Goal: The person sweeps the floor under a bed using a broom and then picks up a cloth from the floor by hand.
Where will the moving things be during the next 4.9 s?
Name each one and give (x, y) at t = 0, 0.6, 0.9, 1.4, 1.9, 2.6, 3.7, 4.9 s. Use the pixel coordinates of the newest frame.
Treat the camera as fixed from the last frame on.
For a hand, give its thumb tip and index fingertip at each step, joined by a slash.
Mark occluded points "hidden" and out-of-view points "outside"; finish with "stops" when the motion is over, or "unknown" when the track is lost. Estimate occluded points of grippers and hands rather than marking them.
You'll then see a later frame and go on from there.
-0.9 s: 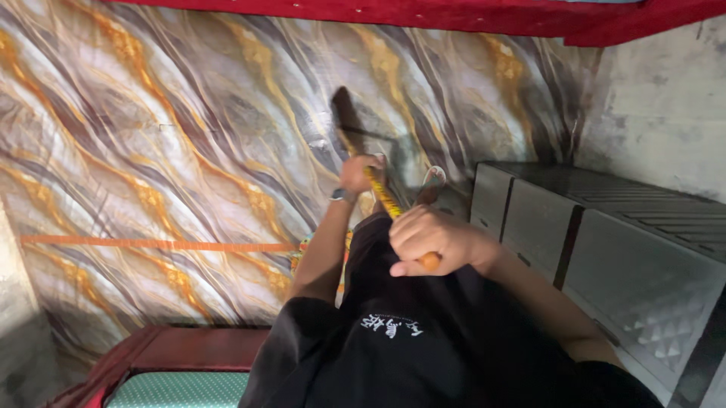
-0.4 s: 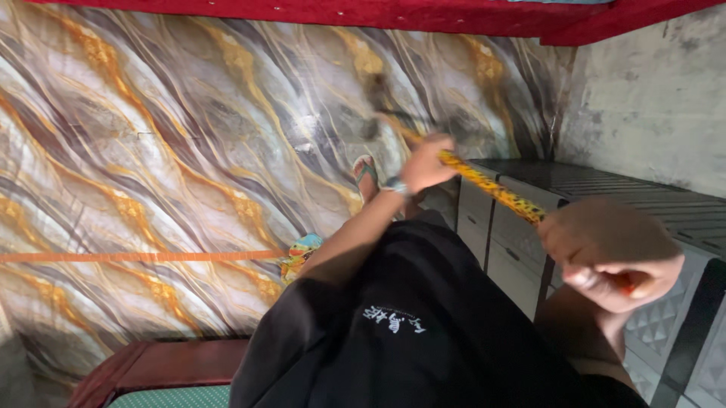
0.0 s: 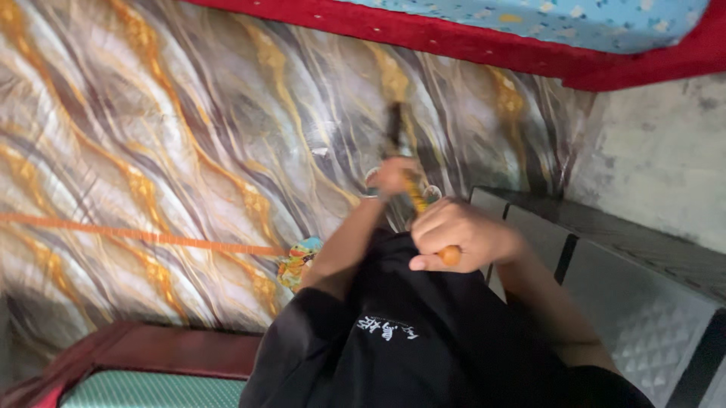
broom with yellow patterned handle: (410, 184) (426, 172) (437, 183) (377, 139) (591, 134) (448, 69) (220, 232) (422, 260)
left hand: (418, 186)/(419, 177) (435, 176)/(435, 164) (454, 180)/(449, 173) (381, 133)/(373, 134) (575, 146)/(569, 141) (430, 81)/(417, 61) (235, 161)/(256, 175) (409, 235)/(409, 239)
right hand: (410, 266)/(450, 247) (504, 289)/(532, 290) (410, 260)/(454, 251) (468, 206)/(484, 215) (598, 164)/(651, 169) (592, 112)/(598, 108) (145, 330)/(169, 295) (418, 269)/(408, 261)

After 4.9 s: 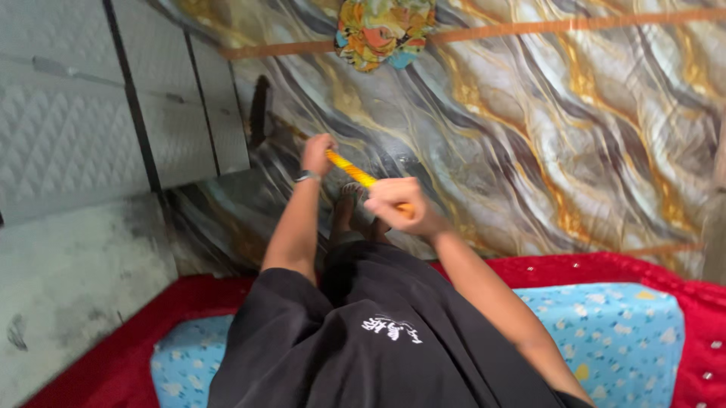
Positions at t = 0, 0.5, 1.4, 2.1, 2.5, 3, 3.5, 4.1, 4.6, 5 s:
broom with yellow patterned handle: (331, 156) (453, 169) (449, 194) (398, 212) (507, 231) (422, 226) (529, 250) (483, 254) (596, 294) (600, 302)
left hand: (333, 149)/(332, 146) (461, 183)/(461, 180) (458, 202)/(451, 197) (391, 211)/(386, 210) (493, 230)/(494, 222) (402, 217)/(395, 213) (504, 243)/(500, 229) (442, 242)/(441, 236) (552, 285)/(550, 278) (549, 279)/(553, 279)
right hand: (370, 205)/(381, 208) (404, 237)/(437, 251) (420, 247)/(448, 268) (475, 294)/(475, 296) (476, 294)/(506, 316) (518, 330)/(522, 342) (534, 315)/(558, 339) (587, 359)/(591, 367) (604, 371)/(622, 389) outside

